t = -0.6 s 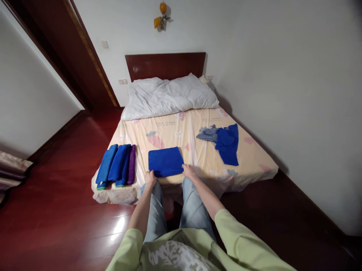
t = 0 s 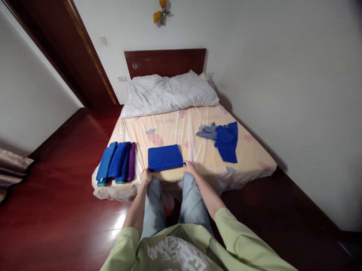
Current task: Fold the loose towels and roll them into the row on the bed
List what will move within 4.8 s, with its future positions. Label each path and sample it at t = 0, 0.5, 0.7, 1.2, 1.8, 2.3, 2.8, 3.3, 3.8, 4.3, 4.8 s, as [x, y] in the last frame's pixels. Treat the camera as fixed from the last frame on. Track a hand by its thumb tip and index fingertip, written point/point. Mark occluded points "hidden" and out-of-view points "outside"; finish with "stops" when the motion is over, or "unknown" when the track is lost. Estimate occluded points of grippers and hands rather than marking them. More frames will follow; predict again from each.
right hand: [184, 165]/[182, 163] [184, 162]/[184, 162] [184, 162]/[184, 163] [183, 164]/[184, 165] [183, 163]/[184, 165] [183, 164]/[184, 165] [185, 167]/[181, 164] [186, 172]/[180, 166] [184, 168]/[180, 165] [184, 163]/[182, 160] [184, 163]/[184, 163]

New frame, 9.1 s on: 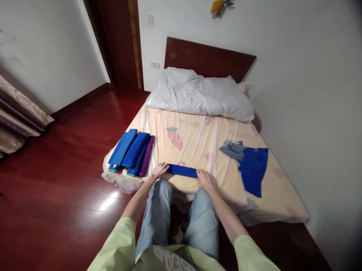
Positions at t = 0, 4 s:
blue towel: [182, 171] [158, 158]
left hand: [166, 170]/[169, 169] [167, 212]/[169, 204]

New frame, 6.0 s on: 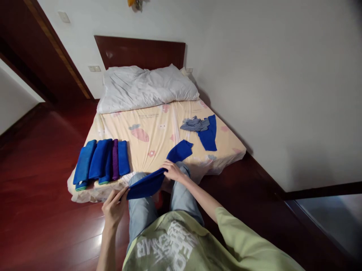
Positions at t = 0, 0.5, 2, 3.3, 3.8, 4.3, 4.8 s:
blue towel: [161, 173] [151, 179] [165, 155] [166, 149] [168, 154] stops
left hand: [128, 190]/[129, 187] [111, 194]/[110, 193] [101, 144]/[97, 143] [129, 166]/[132, 166] [135, 172]/[138, 174] stops
right hand: [165, 170]/[158, 171] [191, 157]/[186, 154] [228, 138]/[226, 138] [205, 151]/[202, 151] [208, 159]/[205, 158] [205, 151]/[204, 149] [208, 141]/[209, 139]

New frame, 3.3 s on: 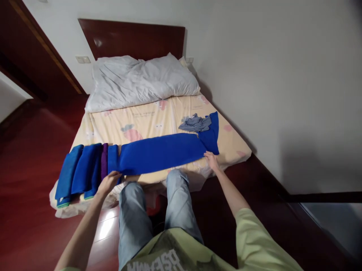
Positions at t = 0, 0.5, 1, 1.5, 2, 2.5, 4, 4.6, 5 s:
blue towel: [162, 153] [165, 159] [165, 158] [166, 158] [164, 160] [165, 160] [165, 155] stops
left hand: [119, 177]/[123, 176] [126, 183]/[130, 184] [123, 185]/[130, 183] [125, 185]/[131, 183] [127, 166]/[131, 166] [128, 150]/[128, 150] [138, 178]/[138, 171] [139, 186]/[135, 180] [139, 187]/[135, 182]
right hand: [206, 156]/[202, 156] [209, 165]/[206, 164] [206, 156]/[205, 152] [209, 144]/[210, 141] [199, 140]/[198, 137] [195, 137]/[196, 136] [203, 164]/[206, 158] [189, 165]/[190, 161] [172, 171]/[173, 169]

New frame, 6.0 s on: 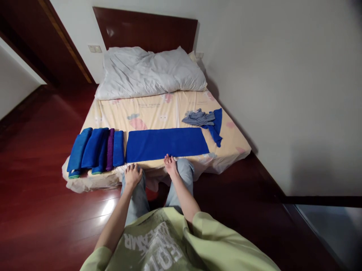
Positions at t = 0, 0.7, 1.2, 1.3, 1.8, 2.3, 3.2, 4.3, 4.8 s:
blue towel: [167, 144] [167, 144] [167, 143] [169, 143] [169, 145] [168, 145] [162, 137] [151, 129] [158, 131]
left hand: [141, 168]/[138, 165] [141, 168]/[138, 164] [148, 152]/[148, 154] [154, 143]/[155, 144] [168, 130]/[169, 129] [169, 130]/[168, 130] [160, 111]/[159, 112] [105, 100]/[105, 101] [124, 110]/[120, 110]
right hand: [172, 156]/[169, 156] [171, 155]/[170, 153] [172, 155]/[170, 154] [172, 155]/[170, 154] [172, 156]/[171, 157] [172, 157]/[170, 157] [174, 148]/[172, 149] [183, 98]/[188, 108] [184, 109]/[188, 114]

